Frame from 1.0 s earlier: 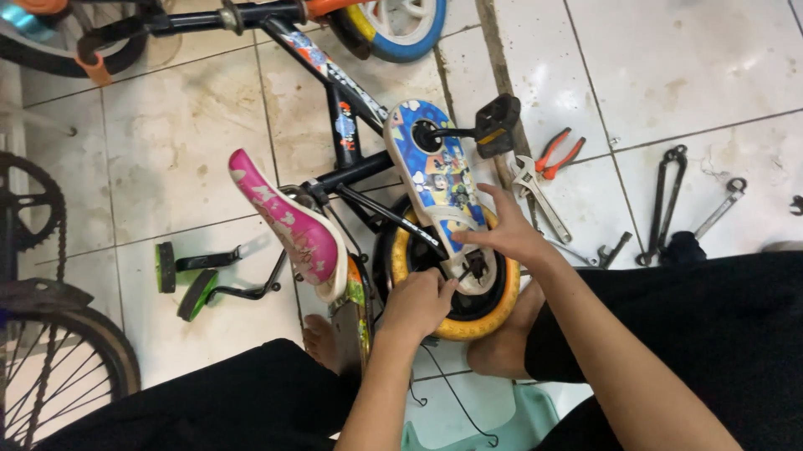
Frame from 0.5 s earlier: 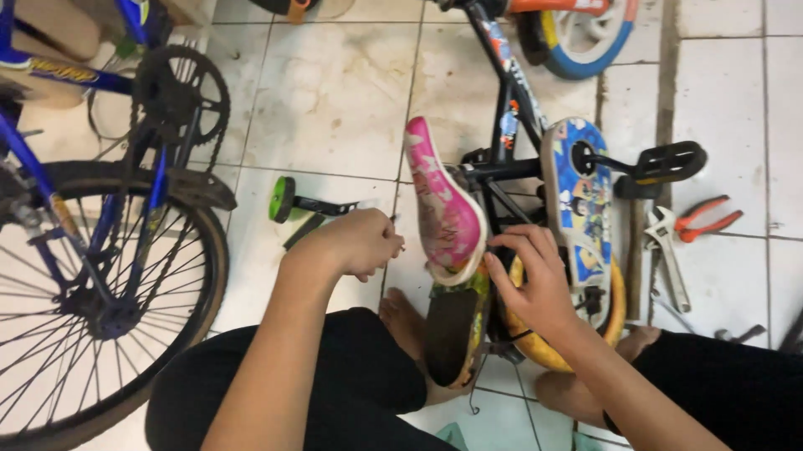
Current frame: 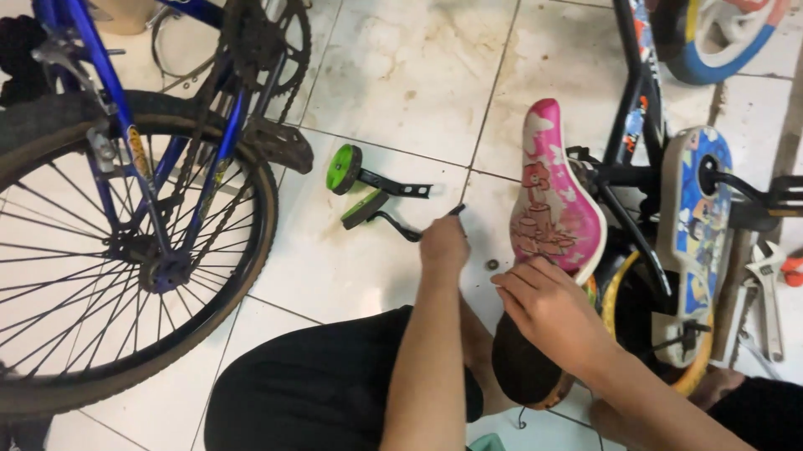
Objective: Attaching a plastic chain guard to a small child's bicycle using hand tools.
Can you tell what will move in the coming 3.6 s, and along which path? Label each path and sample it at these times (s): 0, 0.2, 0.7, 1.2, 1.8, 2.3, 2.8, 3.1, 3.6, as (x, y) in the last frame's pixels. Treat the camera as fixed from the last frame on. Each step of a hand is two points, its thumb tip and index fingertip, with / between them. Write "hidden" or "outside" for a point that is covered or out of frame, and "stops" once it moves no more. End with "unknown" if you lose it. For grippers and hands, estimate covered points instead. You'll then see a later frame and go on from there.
small metal screw: hidden hidden hidden (479, 226) (479, 226) (479, 226) (481, 222) (481, 219) (576, 275)
left hand: (451, 243)/(456, 238) (456, 251)/(465, 227) (472, 232)/(470, 233) (465, 240)/(472, 237) (462, 247)/(456, 229) (465, 257)/(445, 233) (478, 230)/(478, 224) (482, 222)/(479, 223) (570, 291)/(557, 270)
right hand: (499, 292)/(493, 280) (519, 284)/(518, 270) (568, 265)/(575, 251) (580, 286)/(579, 274) (580, 289)/(582, 281) (584, 275)/(590, 264) (576, 271)/(585, 271) (573, 269)/(580, 268) (590, 298)/(585, 275)

